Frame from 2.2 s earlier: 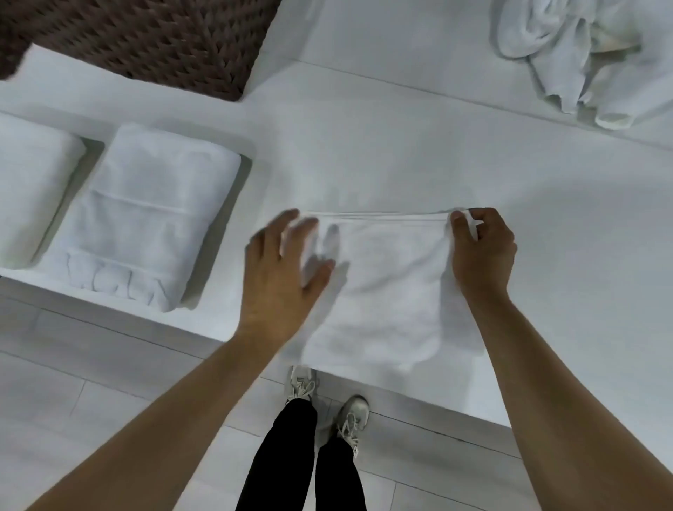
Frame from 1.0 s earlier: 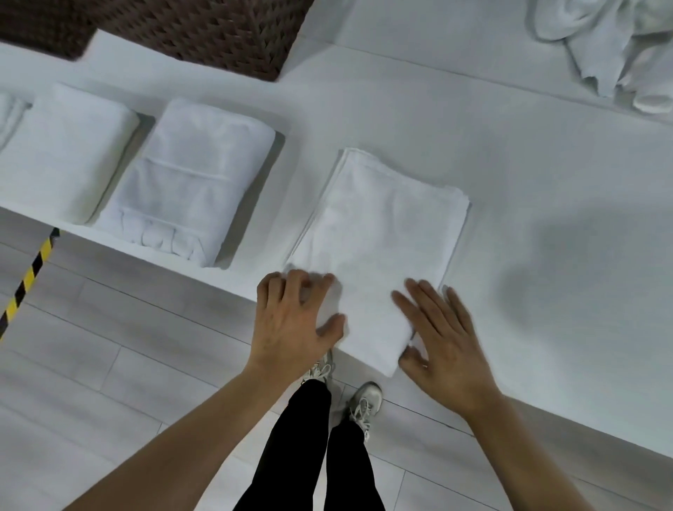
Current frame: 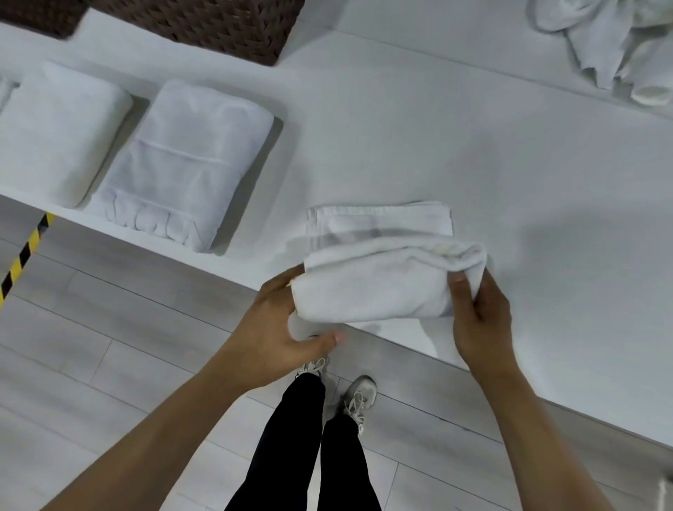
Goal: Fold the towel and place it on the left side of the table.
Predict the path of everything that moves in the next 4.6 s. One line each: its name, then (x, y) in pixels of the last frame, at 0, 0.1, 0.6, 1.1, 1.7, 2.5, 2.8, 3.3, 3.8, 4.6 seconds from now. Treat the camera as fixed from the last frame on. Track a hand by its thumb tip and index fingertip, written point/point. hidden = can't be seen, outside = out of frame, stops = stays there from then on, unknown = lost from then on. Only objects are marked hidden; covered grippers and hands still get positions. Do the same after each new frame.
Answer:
white towel: (387, 272) (382, 268) (379, 268) (372, 294) (310, 299) (146, 144) (169, 148) (174, 144) stops
left hand: (340, 335)/(344, 290) (337, 302)/(337, 287) (325, 258)/(299, 289) (326, 308)/(297, 312) (245, 339)/(246, 315) (84, 166)/(79, 165) (110, 187)/(98, 174) (161, 188)/(163, 169) (144, 89)/(145, 62) outside
right hand: (456, 271)/(446, 265) (457, 260)/(449, 260) (444, 241)/(455, 275) (435, 290)/(453, 289) (386, 257)/(394, 254) (192, 91)/(210, 89) (204, 108)/(226, 99) (214, 163)/(206, 129) (212, 64)/(208, 18) outside

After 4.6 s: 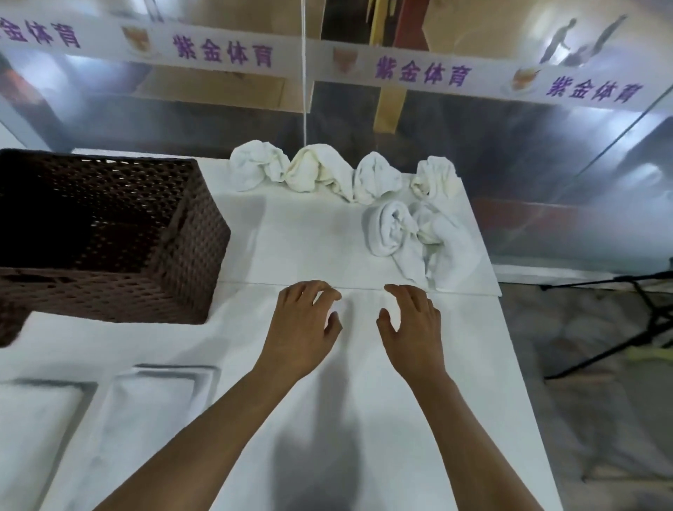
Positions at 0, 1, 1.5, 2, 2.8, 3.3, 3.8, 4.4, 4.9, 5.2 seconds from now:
white towel with small label: (394, 234) (389, 243) (359, 276) (341, 306) (355, 305) (345, 319) (357, 305) (372, 102) (385, 129) (380, 312)
left hand: (330, 314)/(334, 298) (387, 276)/(389, 253) (352, 353)/(348, 319) (322, 385)/(317, 356) (356, 340)/(367, 332) (344, 339)/(299, 302) (204, 278)/(206, 284) outside (195, 4)/outside (227, 301)/(243, 302)
right hand: (386, 316)/(389, 290) (408, 319)/(411, 292) (412, 299)/(415, 276) (410, 313)/(410, 302) (378, 319)/(379, 298) (400, 289)/(384, 287) (537, 183)/(525, 174) outside outside (553, 295)/(529, 291)

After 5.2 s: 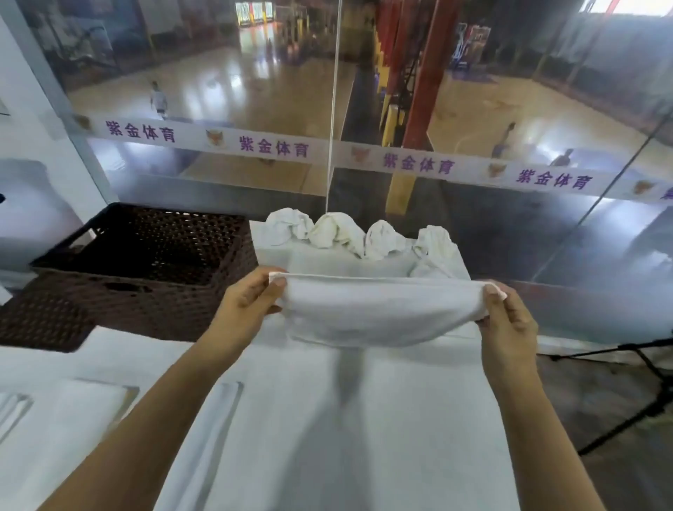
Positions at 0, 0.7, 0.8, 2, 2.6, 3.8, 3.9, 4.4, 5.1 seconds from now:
white towel with small label: (379, 311) (362, 438) (364, 434) (356, 425) (354, 416) (355, 409) (355, 411) (355, 411) (347, 433)
left hand: (280, 281)/(289, 284) (281, 411)/(282, 422) (284, 402)/(280, 418) (306, 384)/(298, 414) (319, 369)/(313, 353) (299, 354)/(299, 344) (317, 388)/(317, 372) (298, 455)/(295, 414) (276, 501)/outside
right hand: (490, 289)/(474, 286) (446, 393)/(436, 394) (440, 381)/(431, 383) (373, 385)/(376, 368) (373, 389)/(375, 372) (342, 405)/(354, 376) (342, 404)/(353, 376) (371, 422)/(380, 392) outside

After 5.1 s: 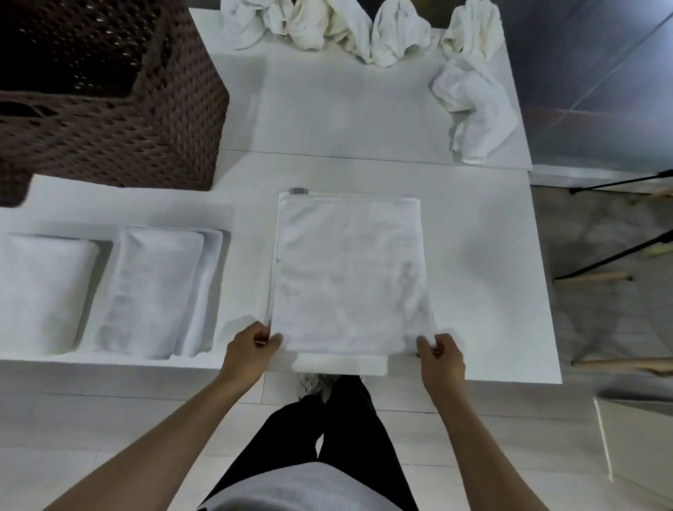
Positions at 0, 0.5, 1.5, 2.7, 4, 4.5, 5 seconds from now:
white towel with small label: (350, 274) (351, 265) (349, 248) (339, 234) (333, 254) (330, 249) (330, 249)
left hand: (279, 336)/(269, 346) (266, 306)/(275, 305) (343, 297)/(347, 268) (314, 316)/(330, 282) (304, 257)/(301, 233) (315, 268)/(314, 243) (315, 263)/(314, 235)
right hand: (423, 340)/(428, 354) (451, 297)/(446, 296) (381, 248)/(372, 229) (377, 298)/(356, 286) (355, 242)/(359, 239) (356, 243)/(353, 216) (341, 254)/(344, 227)

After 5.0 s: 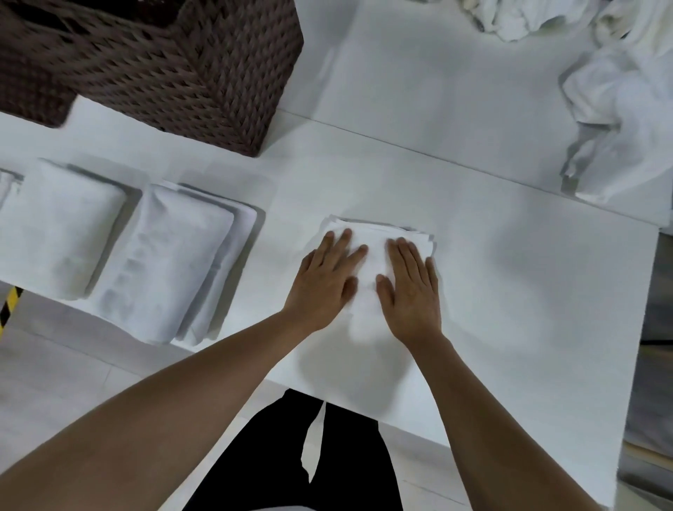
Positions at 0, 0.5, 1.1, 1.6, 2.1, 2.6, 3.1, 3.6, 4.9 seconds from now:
white towel with small label: (376, 269) (379, 271) (309, 269) outside outside outside outside outside outside
left hand: (352, 277)/(360, 244) (330, 296)/(322, 257) (273, 302)/(252, 258) outside outside outside outside outside outside
right hand: (385, 276)/(398, 243) (403, 290)/(432, 278) (345, 268)/(369, 218) (32, 275)/(2, 243) outside outside outside outside outside

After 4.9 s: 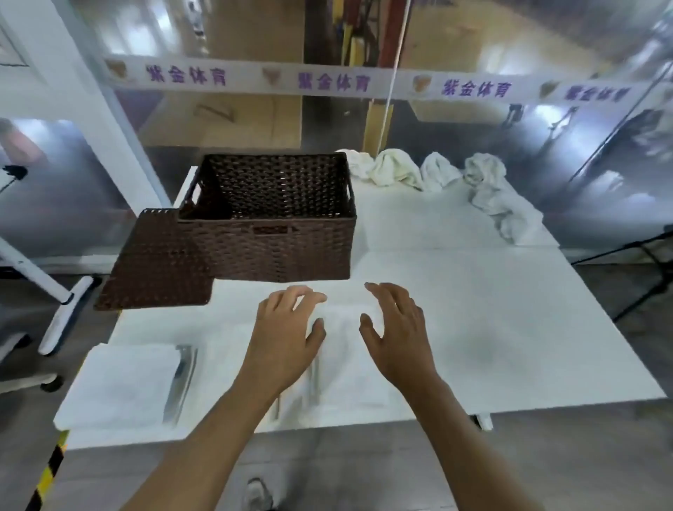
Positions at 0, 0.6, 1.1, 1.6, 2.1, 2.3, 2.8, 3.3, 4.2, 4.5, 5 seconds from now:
white towel: (510, 213) (510, 213) (510, 213) (510, 213) (505, 211) (504, 221) (503, 233) (524, 244) (515, 217) (501, 194) (555, 49)
left hand: (319, 319)/(320, 300) (462, 310)/(464, 295) (496, 271)/(499, 261) (491, 263)/(490, 257) (479, 289)/(472, 270) (482, 283)/(475, 268) (507, 267)/(500, 243) (540, 218)/(542, 217) (488, 143)/(488, 160) (473, 114)/(477, 118) outside
right hand: (367, 319)/(371, 287) (511, 318)/(514, 292) (542, 283)/(542, 264) (538, 250)/(535, 236) (527, 237)/(516, 214) (526, 250)/(512, 229) (520, 247)/(520, 237) (538, 238)/(534, 229) (621, 181)/(618, 191) (604, 139)/(602, 139) outside

